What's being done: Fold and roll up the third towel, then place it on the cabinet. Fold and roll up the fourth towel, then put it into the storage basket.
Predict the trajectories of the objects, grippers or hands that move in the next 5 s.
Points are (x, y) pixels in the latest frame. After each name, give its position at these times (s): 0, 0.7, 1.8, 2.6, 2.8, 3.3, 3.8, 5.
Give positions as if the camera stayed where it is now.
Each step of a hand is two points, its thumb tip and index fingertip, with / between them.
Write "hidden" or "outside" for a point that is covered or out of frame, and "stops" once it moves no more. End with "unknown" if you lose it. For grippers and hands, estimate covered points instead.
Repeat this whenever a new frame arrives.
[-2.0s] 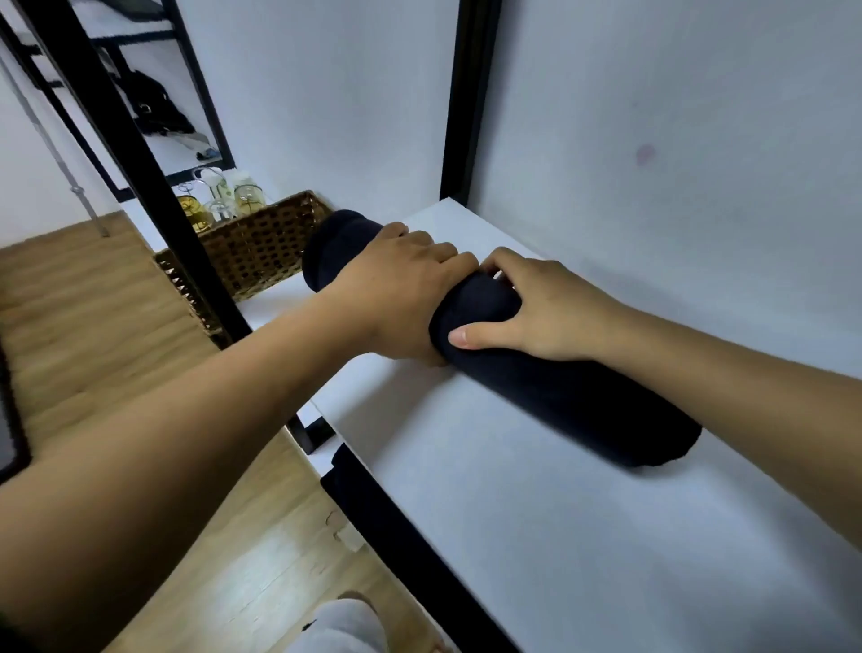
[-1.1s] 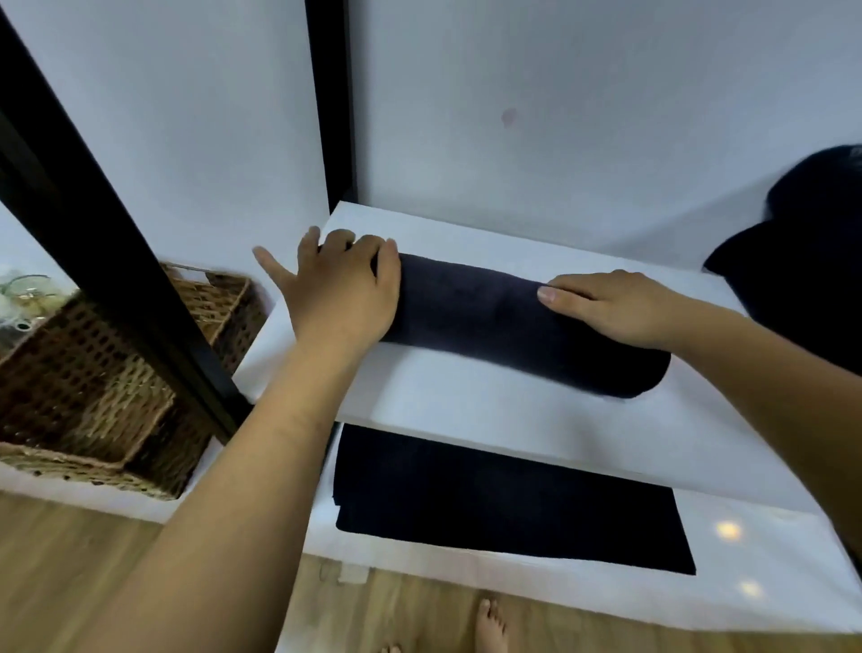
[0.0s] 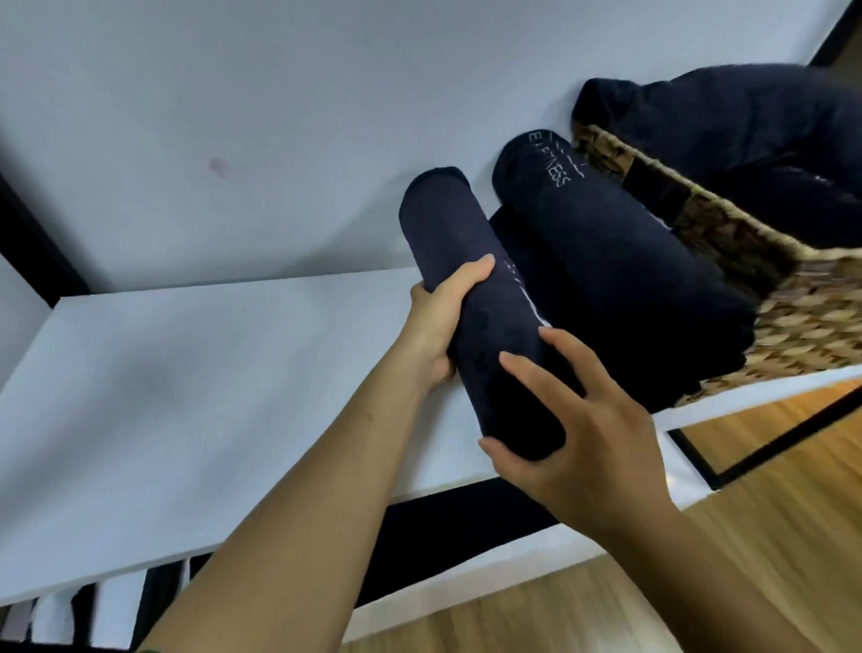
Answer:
rolled navy towel: (485, 310) (509, 314) (513, 315) hidden hidden hidden hidden hidden
folded navy towel: (444, 532) (444, 532) (444, 532) (444, 532) (444, 532) (369, 531) (378, 490) (309, 563)
left hand: (503, 265)/(471, 286) (525, 266)/(518, 245) (570, 308)/(544, 282) outside/(343, 621) (347, 625)/(334, 605) (252, 595)/(222, 628) unknown
right hand: (487, 440)/(506, 355) (522, 408)/(530, 360) (523, 473)/(544, 408) (451, 595)/(451, 572) (432, 570)/(437, 563) (537, 490)/(557, 500) (549, 498)/(554, 504) (430, 563)/(430, 562)

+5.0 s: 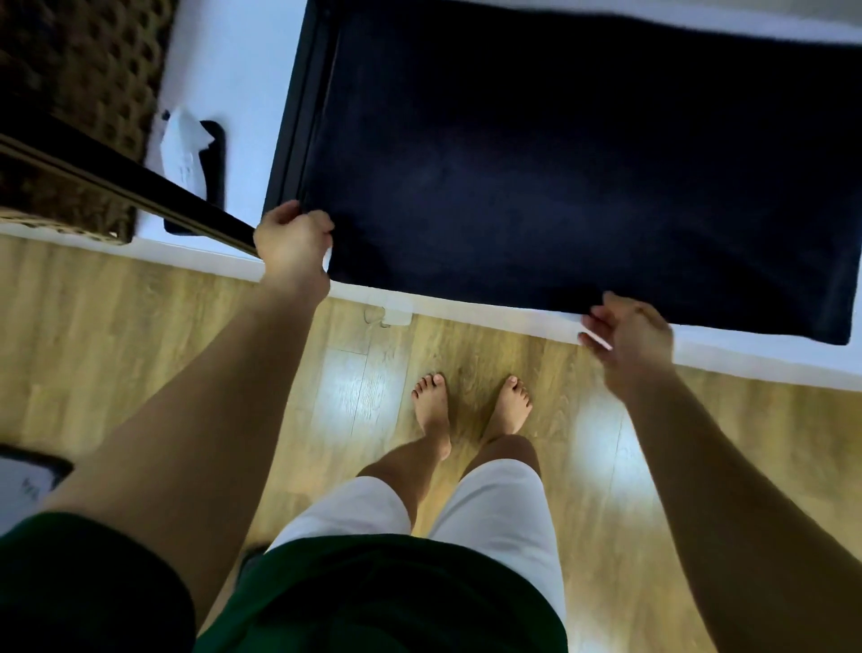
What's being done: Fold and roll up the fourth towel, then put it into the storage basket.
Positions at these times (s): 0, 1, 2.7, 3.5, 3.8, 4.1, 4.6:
folded navy towel: (579, 168) (583, 168) hidden (603, 182) (548, 191) (537, 195) (514, 178)
left hand: (328, 230)/(312, 213) (324, 284)/(323, 286) unknown
right hand: (606, 299)/(605, 297) (718, 264)/(700, 265) unknown

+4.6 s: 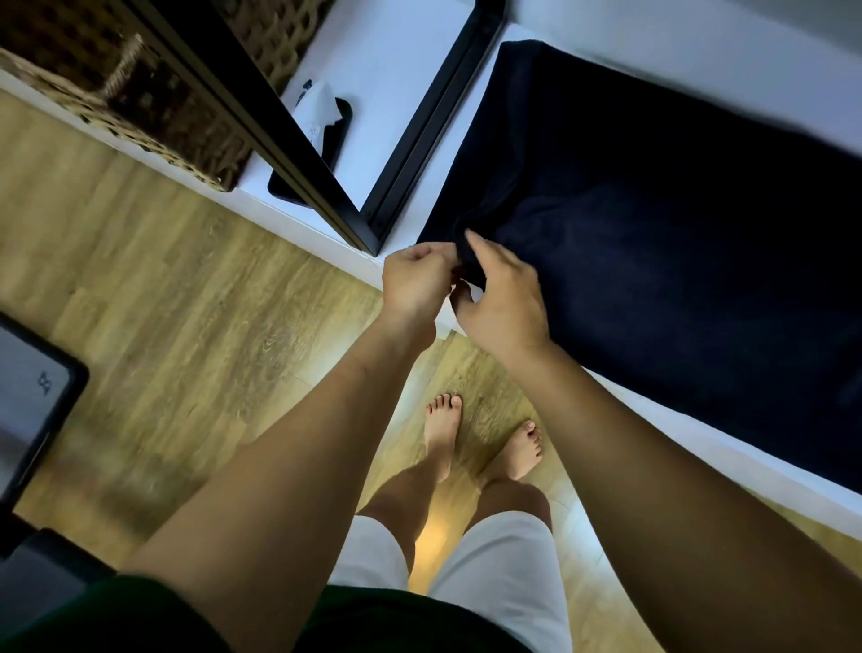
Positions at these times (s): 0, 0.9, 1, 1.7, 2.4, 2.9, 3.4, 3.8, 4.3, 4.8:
folded navy towel: (667, 256) (669, 278) (666, 281) (678, 284) (689, 285) (710, 293) (691, 292) (699, 296) (719, 305) (778, 342)
left hand: (461, 264)/(470, 260) (428, 279)/(426, 285) (424, 282)/(427, 286) (439, 281)/(443, 276) (439, 295)/(438, 282) (449, 289)/(454, 286) (446, 280)/(447, 299) (417, 298)/(423, 296) (449, 318)/(454, 310) (507, 333)/(522, 334)
right hand: (464, 281)/(466, 234) (461, 265)/(458, 233) (530, 204)/(540, 179) (462, 280)/(449, 249) (473, 270)/(458, 278) (541, 217)/(542, 193) (443, 339)/(446, 299) (567, 382)/(559, 345) (700, 429)/(712, 382) (530, 368)/(531, 332)

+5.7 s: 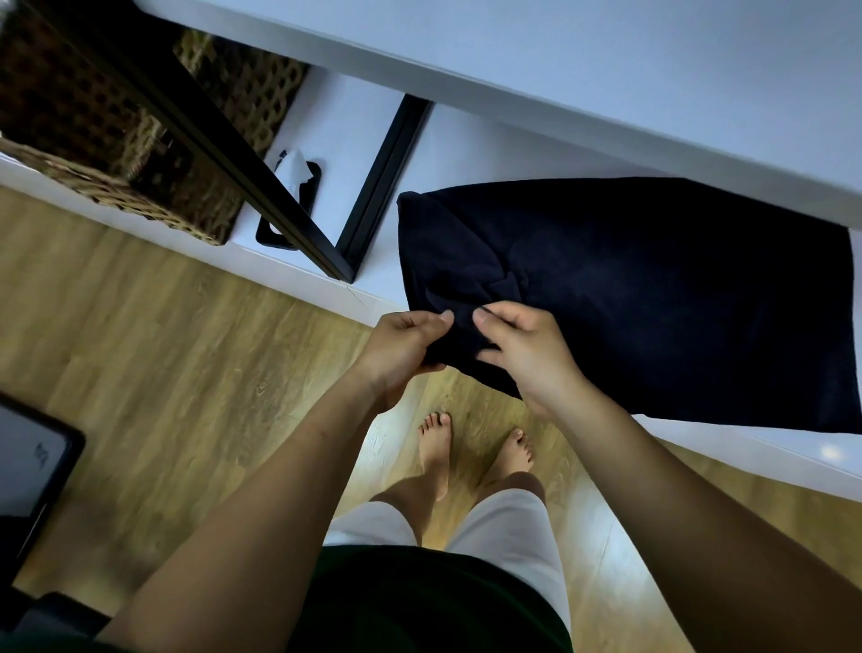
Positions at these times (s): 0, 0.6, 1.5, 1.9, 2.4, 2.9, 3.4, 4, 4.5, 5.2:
folded navy towel: (640, 296) (635, 295) (662, 328) hidden hidden hidden (630, 107) outside (487, 34) outside
left hand: (450, 314)/(457, 334) (455, 317)/(462, 315) (385, 269)/(409, 271) unknown
right hand: (484, 306)/(473, 307) (474, 338)/(474, 313) (751, 416)/(735, 395) unknown

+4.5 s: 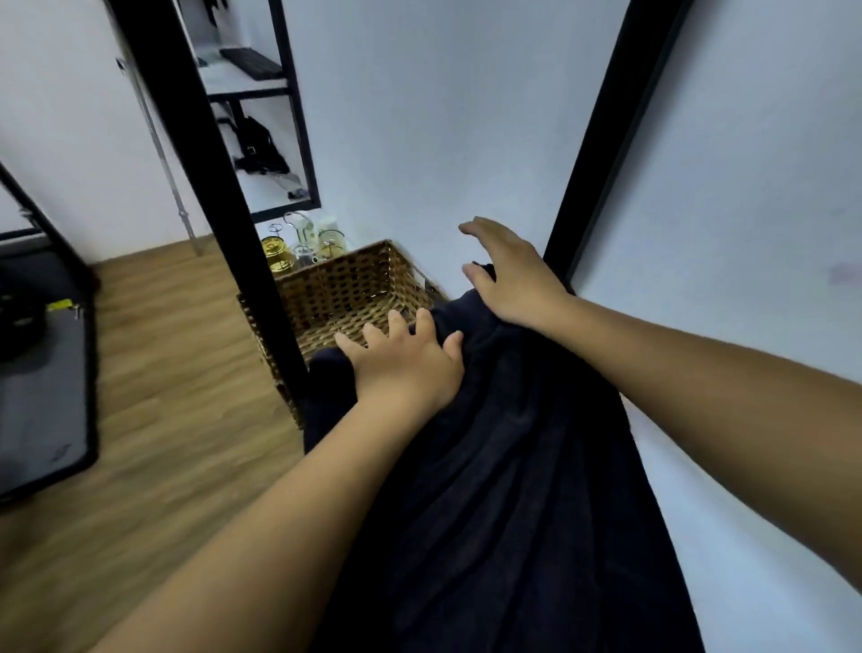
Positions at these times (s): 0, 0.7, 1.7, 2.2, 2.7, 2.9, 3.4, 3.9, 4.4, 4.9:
folded navy towel: (498, 491) (509, 515) (526, 468) (502, 499) (518, 493) (562, 495) (584, 544) (573, 599) (567, 508) (580, 495)
left hand: (454, 333)/(419, 313) (462, 371)/(442, 330) (644, 638)/(566, 525) (527, 637)/(469, 570) outside/(490, 628) outside outside outside outside/(590, 633) outside
right hand: (469, 268)/(463, 229) (510, 372)/(487, 322) (724, 479)/(715, 476) (683, 588)/(710, 599) (829, 514)/outside outside outside outside/(667, 544) outside/(680, 571) (744, 610)/(649, 533)

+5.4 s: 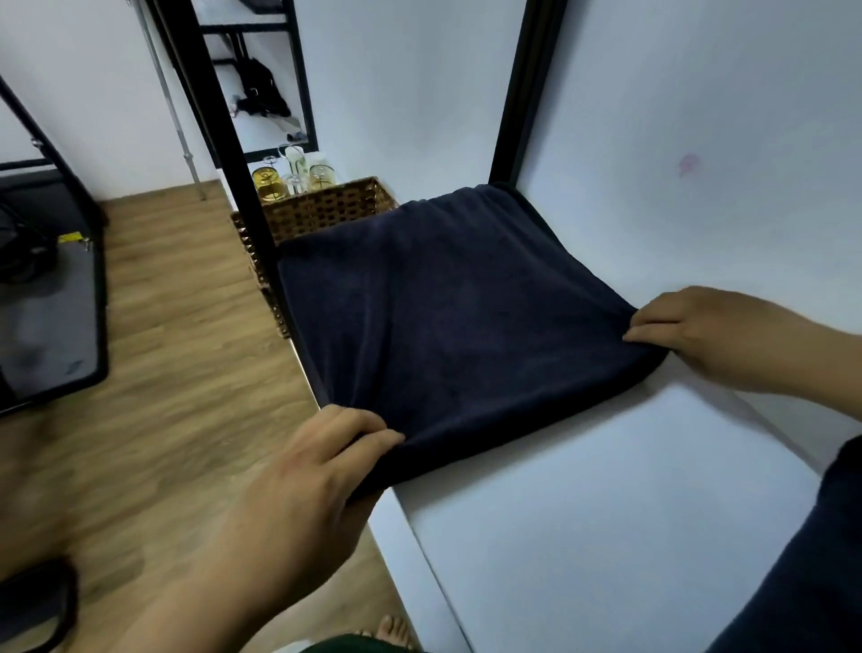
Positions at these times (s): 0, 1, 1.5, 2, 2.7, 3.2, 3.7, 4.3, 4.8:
folded navy towel: (451, 330) (449, 328) (455, 317) (442, 312) (447, 318) (442, 310) (437, 313) (433, 297) (430, 290)
left hand: (394, 471)/(398, 438) (377, 480)/(383, 444) (326, 408)/(322, 404) (319, 428)/(312, 418) (325, 428)/(326, 421) (331, 380)/(329, 384) (396, 446)/(419, 408) (408, 408)/(428, 365) (389, 374)/(401, 362)
right hand: (687, 341)/(630, 338) (622, 404)/(594, 384) (661, 336)/(631, 328) (635, 376)/(609, 367) (674, 326)/(647, 347) (625, 319)/(620, 312) (648, 343)/(616, 333) (623, 349)/(604, 340) (584, 344)/(571, 339)

